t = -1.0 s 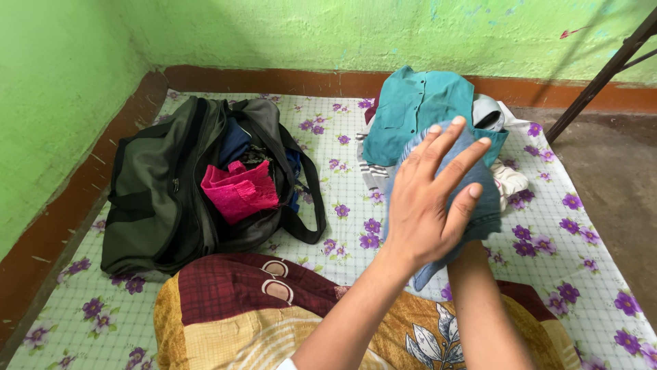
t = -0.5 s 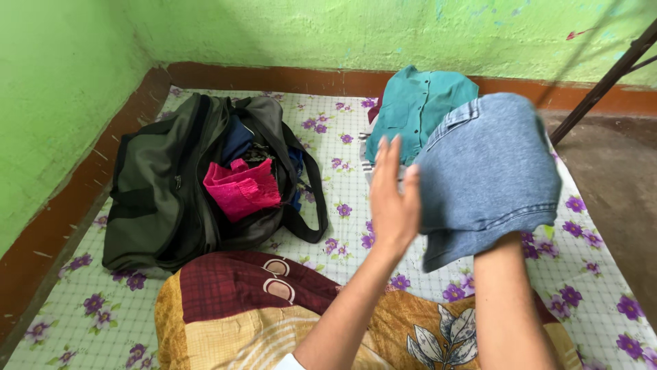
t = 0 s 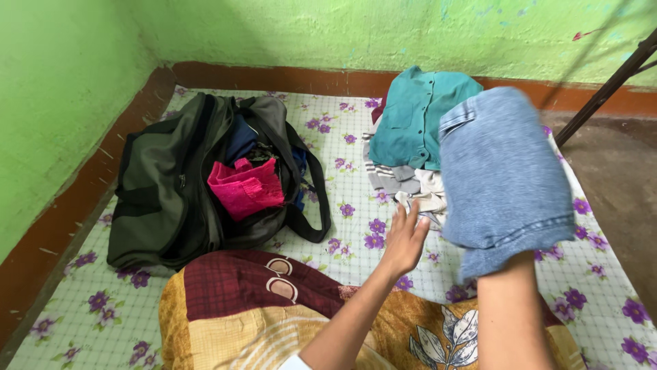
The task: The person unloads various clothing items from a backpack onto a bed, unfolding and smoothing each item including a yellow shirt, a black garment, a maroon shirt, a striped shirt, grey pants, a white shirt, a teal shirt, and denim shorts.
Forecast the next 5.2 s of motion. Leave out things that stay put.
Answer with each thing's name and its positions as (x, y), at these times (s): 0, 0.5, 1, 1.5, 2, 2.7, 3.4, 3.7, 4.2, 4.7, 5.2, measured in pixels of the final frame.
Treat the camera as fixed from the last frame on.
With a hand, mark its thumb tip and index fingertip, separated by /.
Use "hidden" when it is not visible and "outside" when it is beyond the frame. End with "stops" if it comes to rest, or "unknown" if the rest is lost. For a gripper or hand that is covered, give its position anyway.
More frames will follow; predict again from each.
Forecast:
blue denim shorts: (503, 175) (512, 161) (406, 190) (371, 172) (432, 204) (451, 205) (437, 205) (469, 187) (450, 212) (440, 179) (420, 128)
left hand: (429, 215)/(416, 194) (417, 160)/(430, 136) (405, 176)/(429, 162) (396, 171)/(407, 156) (495, 212)/(494, 174) (481, 184)/(475, 147) (413, 148)/(413, 153) (416, 159)/(420, 160) (430, 175)/(428, 176) (443, 150)/(441, 151) (446, 136)/(437, 142)
right hand: (533, 172)/(512, 132) (480, 151)/(475, 114) (401, 184)/(396, 150) (456, 191)/(471, 167) (486, 202)/(454, 169) (522, 206)/(486, 167) (533, 183)/(491, 166) (514, 201)/(502, 167) (514, 172)/(491, 159) (525, 158)/(562, 112) (461, 191)/(450, 183)

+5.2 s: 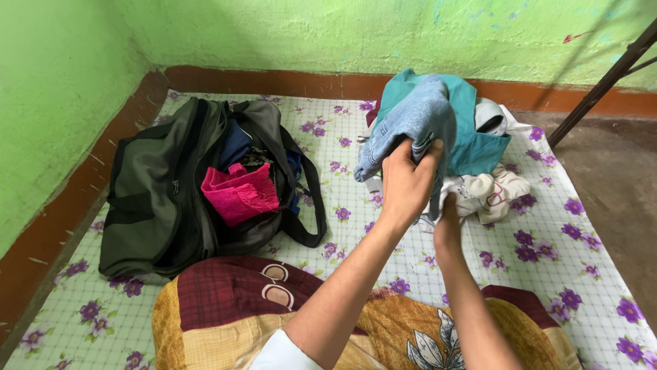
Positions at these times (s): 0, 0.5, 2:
blue denim shorts: (413, 134) (400, 147) (423, 209)
left hand: (438, 142)/(429, 147) (436, 160)/(426, 161) (389, 166)/(387, 174)
right hand: (454, 195)/(444, 187) (420, 195)/(416, 193) (485, 174)/(462, 171)

